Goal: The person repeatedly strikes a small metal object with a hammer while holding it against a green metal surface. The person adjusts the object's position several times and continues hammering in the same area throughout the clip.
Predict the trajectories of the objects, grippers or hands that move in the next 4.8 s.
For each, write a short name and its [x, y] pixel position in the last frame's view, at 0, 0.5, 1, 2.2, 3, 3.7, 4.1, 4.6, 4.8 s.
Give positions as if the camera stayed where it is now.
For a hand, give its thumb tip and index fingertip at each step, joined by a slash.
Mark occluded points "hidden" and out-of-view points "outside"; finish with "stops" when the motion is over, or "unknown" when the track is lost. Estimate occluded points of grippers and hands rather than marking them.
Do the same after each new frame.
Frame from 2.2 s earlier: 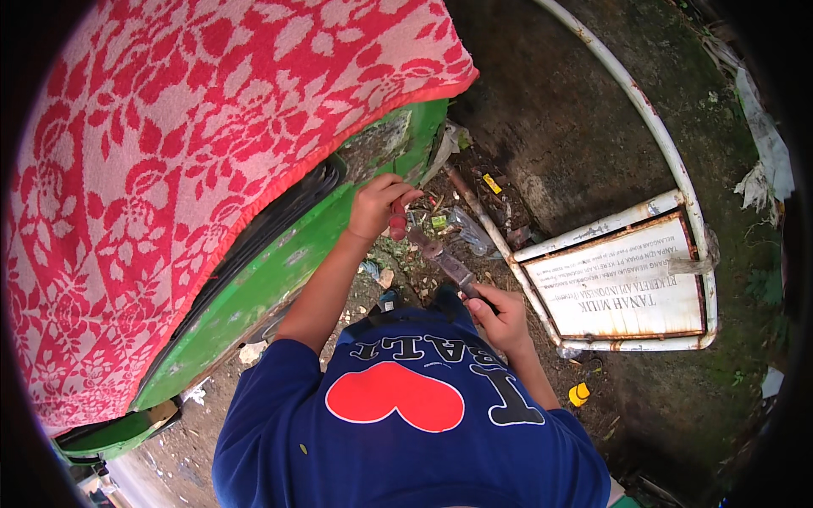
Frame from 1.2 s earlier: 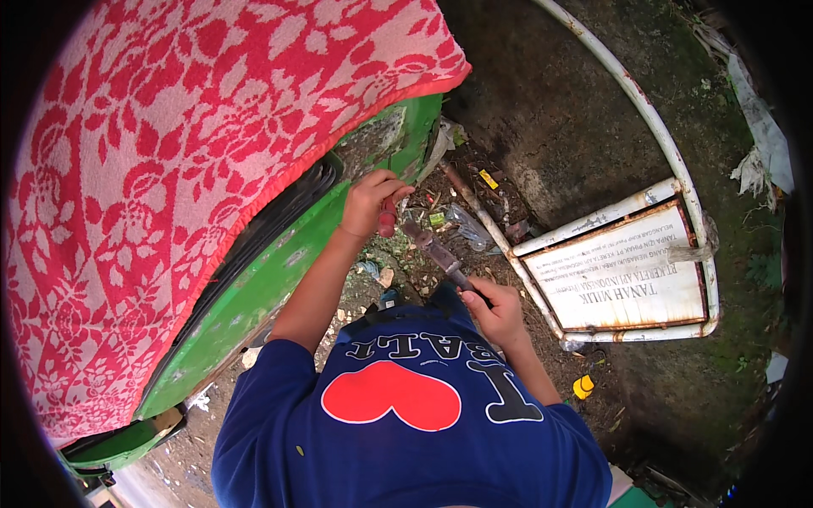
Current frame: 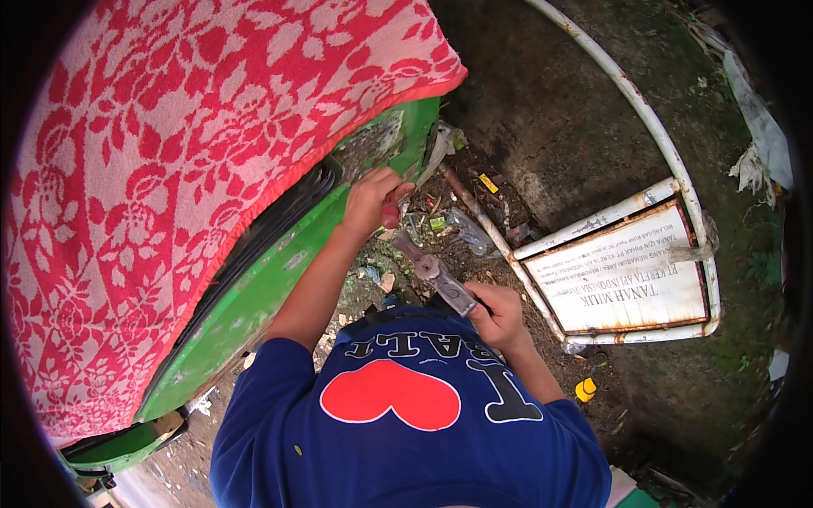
metal hammer with dark handle: [445, 284] [426, 274] [448, 271] [486, 247] [481, 246] [485, 243] [506, 241] [530, 220] [526, 210]
red-handled screwdriver: [390, 211] [391, 209] [389, 223] [418, 190] [404, 221] [422, 212] [452, 187] [452, 189] [455, 181]
left hand: [412, 188]/[396, 188] [410, 185]/[395, 187] [407, 195]/[395, 196] [429, 169]/[412, 173] [416, 193]/[410, 187] [424, 190]/[425, 176] [439, 183]/[456, 165] [448, 182]/[436, 179] [452, 172]/[436, 173]
right hand: [460, 299]/[459, 284] [448, 300]/[448, 286] [460, 297]/[457, 292] [483, 282]/[476, 278] [486, 277]/[478, 280] [490, 277]/[481, 280] [506, 275]/[494, 277] [532, 249]/[521, 254] [532, 242]/[521, 246]

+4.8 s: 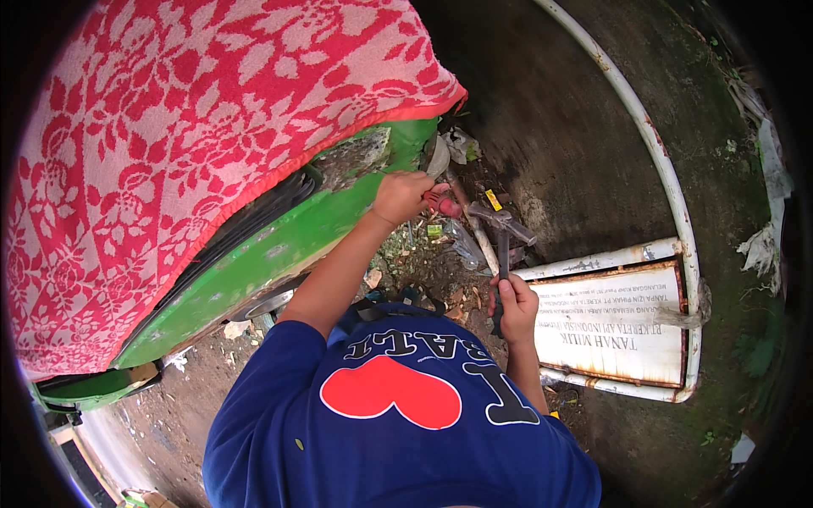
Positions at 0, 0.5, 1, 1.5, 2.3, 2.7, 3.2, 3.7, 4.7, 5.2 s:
metal hammer with dark handle: [503, 248] [510, 239] [498, 226] [512, 229] [510, 226] [502, 226] [492, 234] [493, 243] [494, 259] [493, 250]
red-handled screwdriver: [440, 203] [436, 193] [438, 192] [427, 209] [419, 218] [405, 224] [410, 209] [417, 212] [413, 206] [418, 215]
left hand: [439, 193]/[422, 192] [441, 177]/[418, 187] [442, 177]/[419, 187] [435, 190]/[416, 199] [432, 193]/[409, 200] [424, 201]/[401, 206] [424, 186]/[401, 195] [429, 188]/[409, 197] stops
right hand: [501, 282]/[491, 283] [502, 271]/[489, 275] [505, 261]/[497, 269] [509, 261]/[499, 271] [511, 258]/[501, 267] [505, 257]/[496, 267] [499, 271]/[492, 274] [495, 275]/[490, 273] [488, 286]/[484, 282] [497, 281]/[488, 278]

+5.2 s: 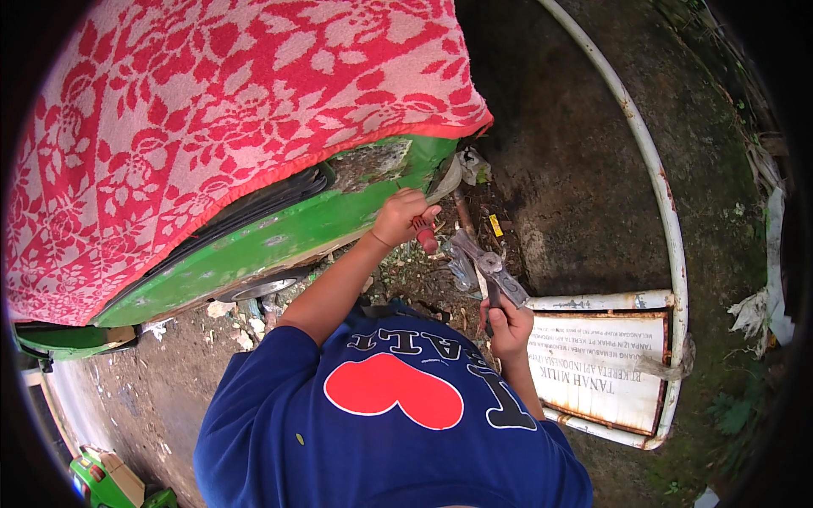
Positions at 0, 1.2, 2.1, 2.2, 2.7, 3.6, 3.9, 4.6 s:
metal hammer with dark handle: [492, 278] [499, 277] [492, 259] [495, 260] [495, 259] [462, 275] [495, 270] [519, 282]
red-handled screwdriver: [423, 231] [422, 203] [415, 240] [414, 237] [413, 234] [418, 222] [423, 225] [433, 218]
left hand: [439, 208]/[418, 212] [437, 186]/[418, 194] [432, 215]/[411, 220] [432, 215]/[410, 219] [432, 213]/[410, 218] [433, 201]/[414, 210] [435, 202]/[417, 210] [443, 195]/[425, 204]
right hand: [491, 310]/[482, 305] [479, 297]/[473, 287] [486, 298]/[475, 293] [488, 297]/[478, 292] [489, 297]/[479, 293] [470, 310]/[468, 302] [490, 308]/[480, 303] [495, 308]/[481, 302]

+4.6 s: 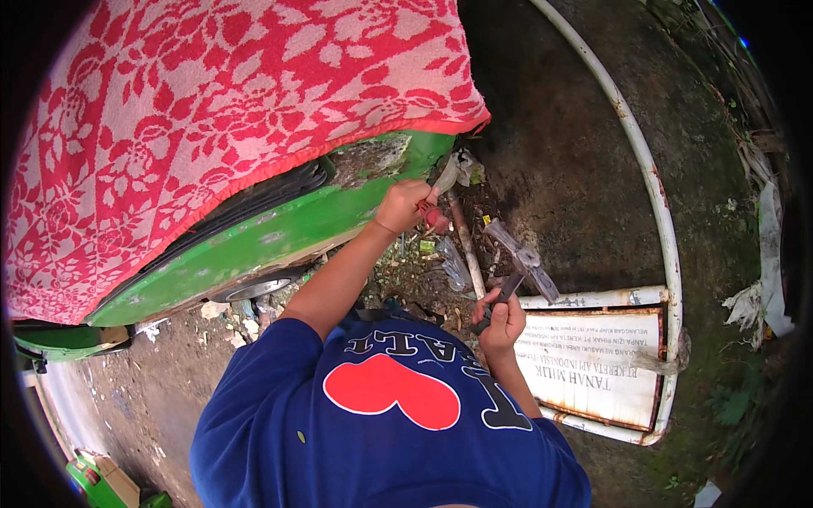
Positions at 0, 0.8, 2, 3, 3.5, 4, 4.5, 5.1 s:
metal hammer with dark handle: [517, 274] [491, 259] [466, 260] [340, 292] [388, 278] [397, 294] [389, 291] [409, 292]
red-handled screwdriver: [431, 213] [417, 231] [341, 214] [361, 207] [358, 221] [370, 219] [376, 217] [378, 233]
left hand: [440, 191]/[422, 200] [432, 211]/[412, 214] [370, 200]/[369, 197] [383, 196]/[382, 190] [382, 205]/[380, 199] [389, 205]/[390, 198] [390, 206]/[393, 197] [392, 215]/[398, 208]
right hand: [493, 300]/[479, 295] [486, 294]/[474, 295] [463, 298]/[453, 297] [357, 320]/[363, 308] [392, 307]/[401, 294] [392, 326]/[399, 315] [388, 325]/[396, 314] [403, 318]/[406, 311]

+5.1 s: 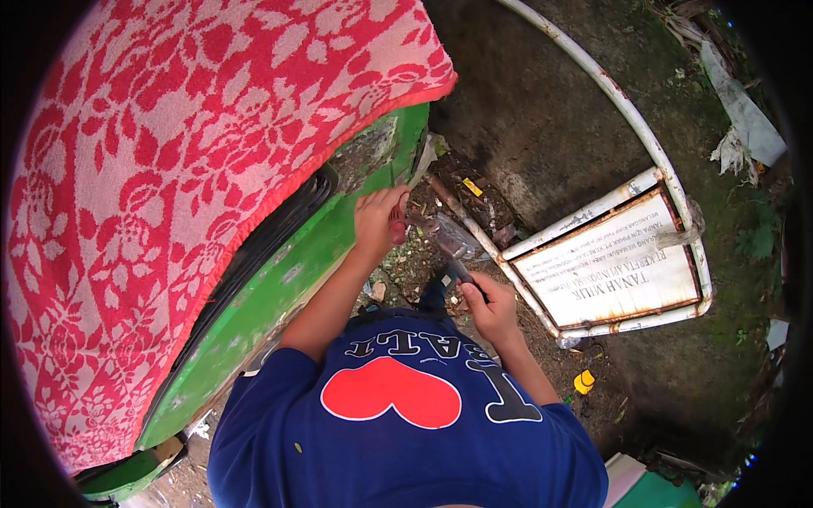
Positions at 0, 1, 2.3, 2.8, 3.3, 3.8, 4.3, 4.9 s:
metal hammer with dark handle: [455, 260] [458, 257] [428, 281] [443, 250] [454, 252] [450, 255] [453, 254] [455, 245]
red-handled screwdriver: [396, 222] [382, 209] [377, 212] [363, 222] [359, 223] [361, 221] [358, 220] [348, 219]
left hand: [402, 200]/[405, 192] [397, 187]/[394, 182] [393, 194]/[388, 191] [385, 198]/[381, 191] [383, 200]/[377, 190] [383, 197]/[376, 190] [382, 195]/[375, 188] [376, 193]/[372, 188]
right hand: [461, 285]/[460, 279] [467, 289]/[463, 285] [446, 296]/[447, 284] [453, 282]/[453, 273] [460, 280]/[457, 275] [455, 280]/[454, 275] [459, 281]/[457, 277] [463, 280]/[459, 277]

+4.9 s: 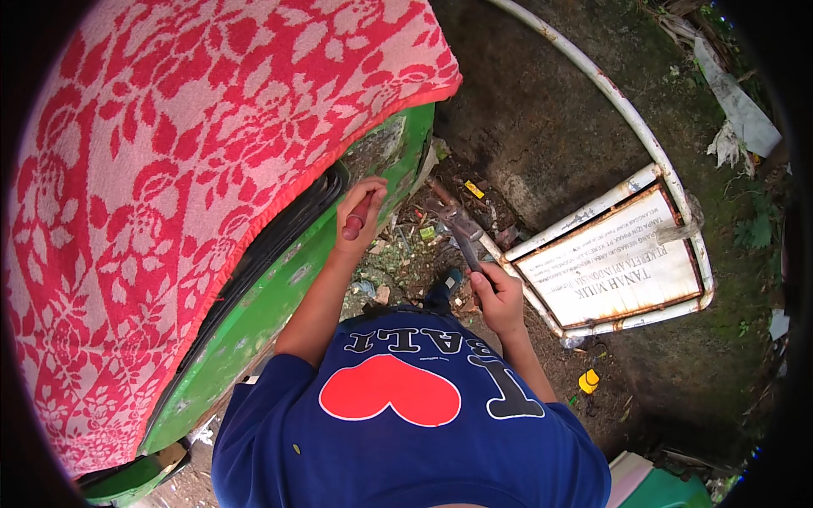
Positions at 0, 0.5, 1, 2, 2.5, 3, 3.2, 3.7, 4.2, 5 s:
metal hammer with dark handle: [464, 240] [466, 240] [430, 248] [424, 264] [392, 297] [412, 276] [415, 274] [421, 272] [414, 278] [438, 261]
red-handled screwdriver: [358, 216] [366, 222] [373, 217] [372, 223] [376, 218] [370, 223] [371, 218] [376, 217] [375, 218] [367, 220]
right hand: [472, 274]/[468, 272] [475, 273]/[470, 270] [451, 278]/[450, 267] [448, 291]/[452, 279] [428, 306]/[434, 290] [436, 303]/[440, 290] [438, 303]/[442, 288] [443, 301]/[447, 287] [438, 307]/[443, 291] [459, 291]/[463, 279]

